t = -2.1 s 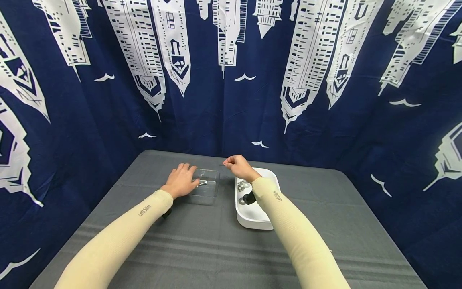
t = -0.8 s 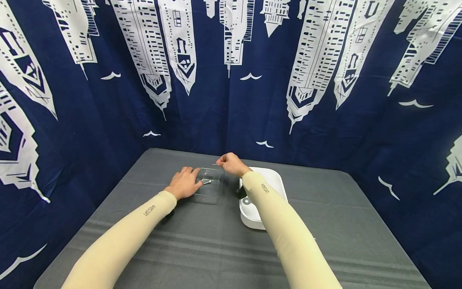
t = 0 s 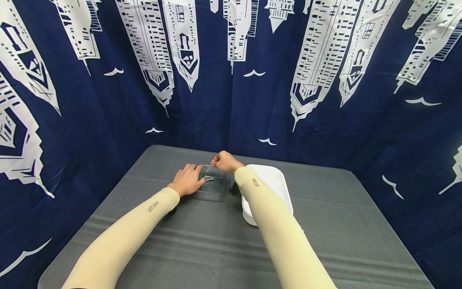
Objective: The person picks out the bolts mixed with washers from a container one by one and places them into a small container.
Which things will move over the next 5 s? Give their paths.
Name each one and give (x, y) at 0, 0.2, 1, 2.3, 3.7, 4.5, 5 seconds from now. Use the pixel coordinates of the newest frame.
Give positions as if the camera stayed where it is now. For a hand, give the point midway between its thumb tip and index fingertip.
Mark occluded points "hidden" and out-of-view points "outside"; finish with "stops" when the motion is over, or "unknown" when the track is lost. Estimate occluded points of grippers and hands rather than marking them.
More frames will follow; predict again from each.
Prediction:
left hand: (208, 172) (208, 172) (208, 172) (208, 172) (224, 170) (240, 171) (250, 174)
right hand: (218, 165) (217, 166) (219, 169) (237, 169) (256, 175) (258, 177) (260, 179)

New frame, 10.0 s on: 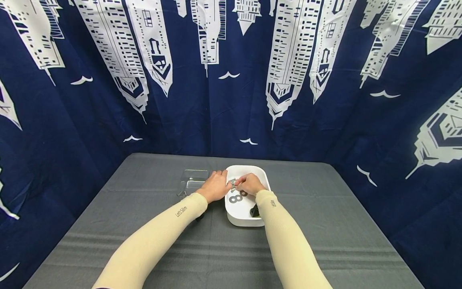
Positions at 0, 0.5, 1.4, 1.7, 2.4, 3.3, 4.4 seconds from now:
short silver bolt: hidden hidden hidden hidden (240, 177) (242, 172) (237, 167)
left hand: (233, 177) (233, 177) (233, 178) (233, 178) (233, 177) (233, 178) (224, 172)
right hand: (241, 188) (241, 188) (243, 183) (244, 181) (247, 178) (251, 171) (246, 167)

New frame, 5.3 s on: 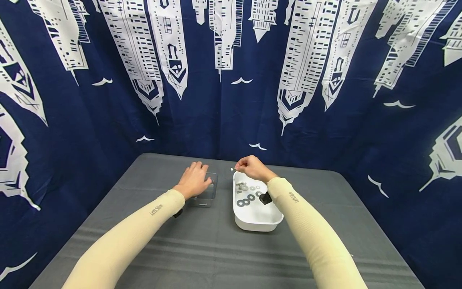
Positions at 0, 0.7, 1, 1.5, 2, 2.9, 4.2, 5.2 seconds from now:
short silver bolt: (233, 169) (223, 169) (219, 170) (216, 170) (210, 172) (201, 177) hidden hidden
left hand: (214, 172) (201, 174) (199, 176) (199, 178) (199, 178) (199, 178) (199, 178) (215, 174)
right hand: (242, 170) (232, 170) (228, 170) (224, 170) (219, 172) (209, 176) (222, 176) (244, 178)

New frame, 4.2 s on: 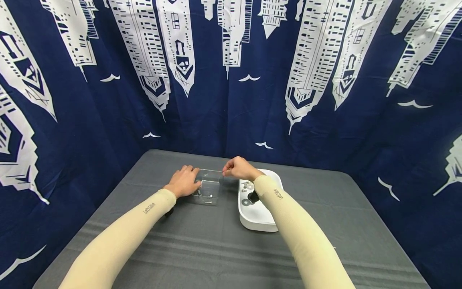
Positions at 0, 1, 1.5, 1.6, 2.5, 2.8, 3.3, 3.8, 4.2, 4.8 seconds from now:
left hand: (205, 176) (221, 172) (230, 173) (232, 173) (246, 179) stops
right hand: (228, 174) (250, 177) (254, 181) (254, 182) (256, 186) (256, 187) (255, 191) stops

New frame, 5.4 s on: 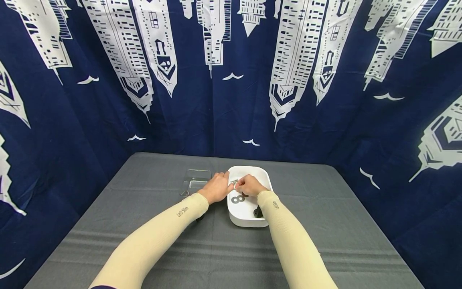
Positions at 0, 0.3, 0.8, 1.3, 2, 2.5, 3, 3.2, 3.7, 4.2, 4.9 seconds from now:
short silver bolt: hidden hidden hidden (240, 181) (240, 175) (239, 170) (236, 168) (234, 167) (228, 167) (220, 167) (210, 166)
left hand: (235, 179) (235, 179) (235, 179) (235, 179) (236, 179) (235, 180) (232, 176) (230, 174) (221, 172) (210, 171) (201, 171)
right hand: (242, 191) (242, 190) (245, 186) (248, 183) (249, 176) (248, 171) (245, 169) (243, 169) (236, 168) (229, 168) (218, 168)

